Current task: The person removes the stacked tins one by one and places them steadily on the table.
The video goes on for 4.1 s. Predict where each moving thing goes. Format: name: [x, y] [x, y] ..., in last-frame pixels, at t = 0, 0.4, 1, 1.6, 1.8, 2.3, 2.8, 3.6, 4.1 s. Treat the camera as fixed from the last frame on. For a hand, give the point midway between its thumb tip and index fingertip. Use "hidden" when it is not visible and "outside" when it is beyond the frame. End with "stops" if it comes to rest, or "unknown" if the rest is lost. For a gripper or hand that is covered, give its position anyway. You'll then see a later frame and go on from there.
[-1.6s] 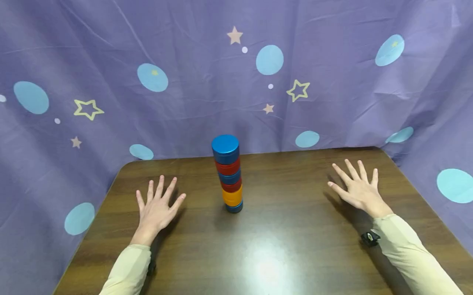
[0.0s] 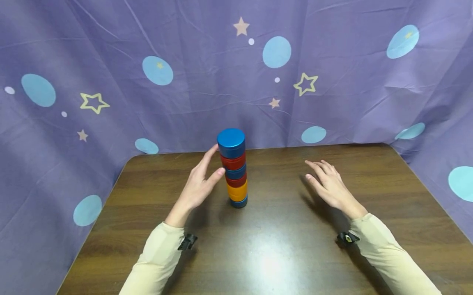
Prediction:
blue round tin: [231, 143] [231, 143] [231, 143] [231, 143] [231, 143] [231, 143] [231, 143] [246, 136] [262, 141]
left hand: [216, 155] [229, 151] [231, 148] stops
right hand: [301, 169] [298, 170] [298, 171] [284, 165] [275, 157] [254, 143] [239, 137] [243, 134] [260, 138]

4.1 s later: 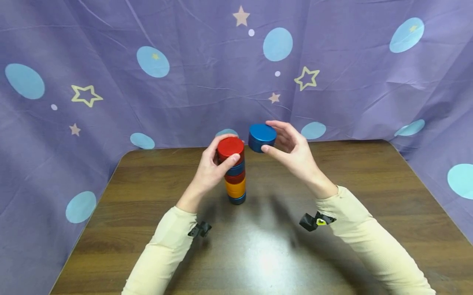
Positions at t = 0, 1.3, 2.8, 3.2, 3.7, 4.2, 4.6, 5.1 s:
blue round tin: [262, 138] [268, 159] [266, 151] stops
left hand: [232, 145] [232, 146] [233, 146] [234, 146] [234, 148] [235, 152] [234, 155] [235, 157]
right hand: [260, 135] [264, 158] [262, 150] [262, 149] [262, 148] [258, 153] [251, 156] [247, 157]

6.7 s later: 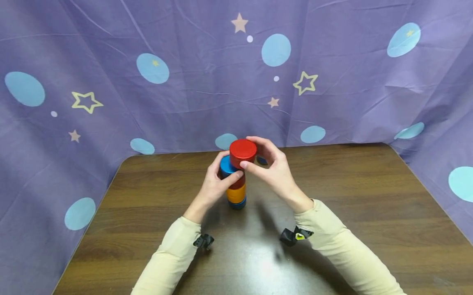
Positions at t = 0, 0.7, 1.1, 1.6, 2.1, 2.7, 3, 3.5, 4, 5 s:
red round tin: [243, 153] [260, 149] [264, 149] [267, 154] [269, 156] [268, 162] [270, 161] [276, 160] [281, 159] [282, 157]
right hand: [240, 151] [257, 147] [261, 147] [263, 152] [265, 154] [264, 161] [267, 161] [272, 159] [277, 159] [279, 157]

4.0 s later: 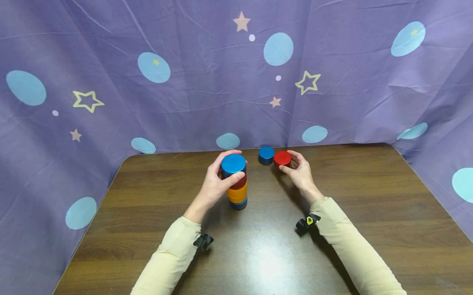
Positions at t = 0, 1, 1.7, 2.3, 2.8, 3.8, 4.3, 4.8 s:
left hand: [237, 162] [237, 161] [237, 164] [238, 166] [234, 169] [232, 174] stops
right hand: [279, 159] [280, 157] [284, 154] [288, 160] [289, 161] [284, 160] [268, 158] [249, 165]

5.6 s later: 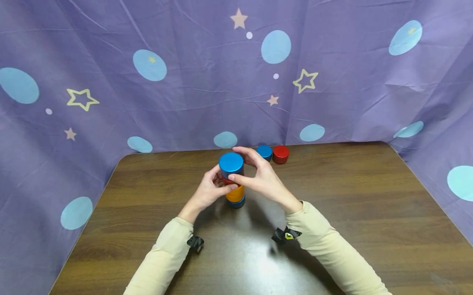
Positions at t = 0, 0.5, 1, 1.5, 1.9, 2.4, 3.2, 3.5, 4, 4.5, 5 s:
blue round tin: [231, 166] [234, 167] [238, 169] [251, 169] [261, 167] [268, 165] [281, 166] [286, 167] [293, 165] [296, 161] [297, 157]
right hand: [227, 163] [229, 165] [233, 168] [245, 166] [256, 165] [262, 163] [276, 164] [281, 165] [288, 163] [291, 160] [292, 156]

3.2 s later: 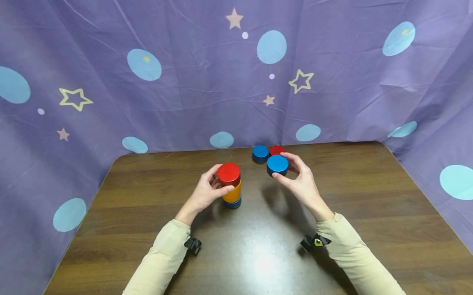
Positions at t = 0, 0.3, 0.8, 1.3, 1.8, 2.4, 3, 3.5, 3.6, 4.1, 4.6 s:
blue round tin: [277, 166] [282, 167] [289, 165] [292, 161] [294, 157] stops
right hand: [272, 164] [277, 165] [284, 163] [288, 160] [288, 156] [287, 152] [290, 150] [292, 152] [292, 152] [292, 153] [297, 159]

